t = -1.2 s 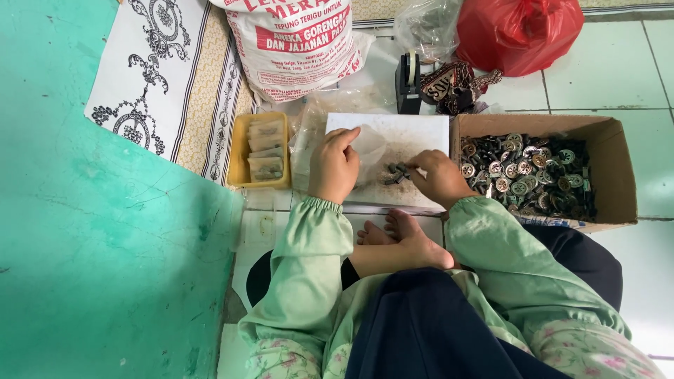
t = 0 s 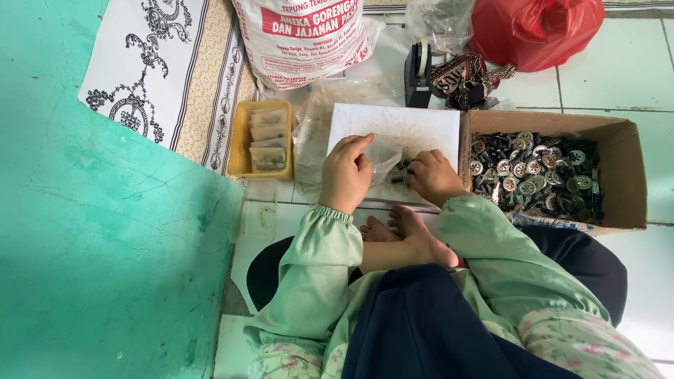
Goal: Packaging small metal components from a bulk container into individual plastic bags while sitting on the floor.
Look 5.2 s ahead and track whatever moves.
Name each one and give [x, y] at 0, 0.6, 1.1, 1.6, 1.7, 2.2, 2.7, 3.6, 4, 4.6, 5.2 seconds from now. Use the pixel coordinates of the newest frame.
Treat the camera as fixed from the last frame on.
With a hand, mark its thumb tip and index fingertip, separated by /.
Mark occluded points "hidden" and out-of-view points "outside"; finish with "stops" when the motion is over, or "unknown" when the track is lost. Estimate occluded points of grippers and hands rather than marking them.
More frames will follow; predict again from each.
small clear plastic bag: [382, 158] [386, 158] [391, 158] [389, 142] [383, 145] [376, 152] [392, 153] [389, 156] [379, 146] [382, 154] [390, 157]
small dark metal piece: hidden [419, 172] [413, 149] hidden hidden hidden hidden hidden hidden hidden hidden
small dark metal piece: hidden hidden hidden hidden hidden hidden [422, 165] [422, 141] hidden hidden hidden
left hand: [360, 156]/[371, 134] [363, 158]/[373, 135] [369, 156]/[379, 135] [356, 145]/[372, 118] [357, 141]/[370, 120] [352, 151]/[363, 131] [363, 153]/[377, 130] [364, 157]/[375, 138] [347, 145]/[361, 121] [357, 153]/[369, 133] [364, 161]/[375, 141]
right hand: [411, 177]/[411, 169] [414, 177]/[424, 171] [419, 147]/[416, 143] [431, 143]/[429, 136] [424, 156]/[423, 151] [419, 173]/[422, 168] [420, 132]/[422, 118] [422, 141]/[418, 133] [427, 145]/[427, 136] [418, 169]/[416, 157] [413, 151]/[418, 137]

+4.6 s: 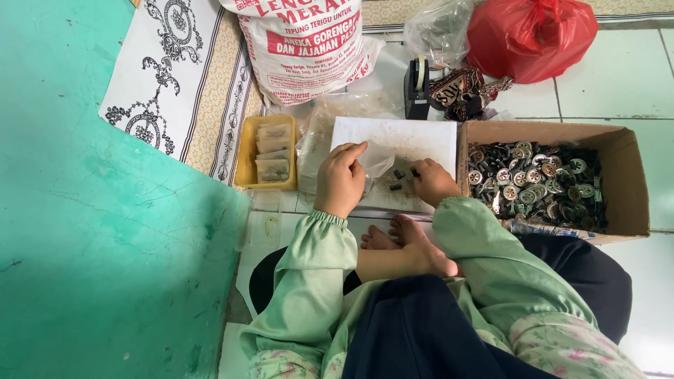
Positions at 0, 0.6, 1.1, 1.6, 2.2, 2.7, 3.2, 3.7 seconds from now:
small clear plastic bag: [377, 161] [385, 164] [376, 186] [378, 188] [390, 174] stops
small dark metal piece: [398, 174] [398, 174] [398, 174] [398, 174] [398, 174] [418, 159] hidden hidden
left hand: [353, 161]/[364, 142] [360, 168]/[370, 149] [351, 195]/[358, 181] [355, 196]/[361, 181] [373, 177]/[379, 160] [370, 178]/[376, 161] stops
right hand: [417, 177]/[414, 166] [406, 158]/[410, 144] [404, 195]/[405, 181] [402, 189]/[404, 182] [421, 159]/[418, 151] [417, 159]/[420, 157] [400, 175]/[406, 172] [401, 169]/[405, 166]

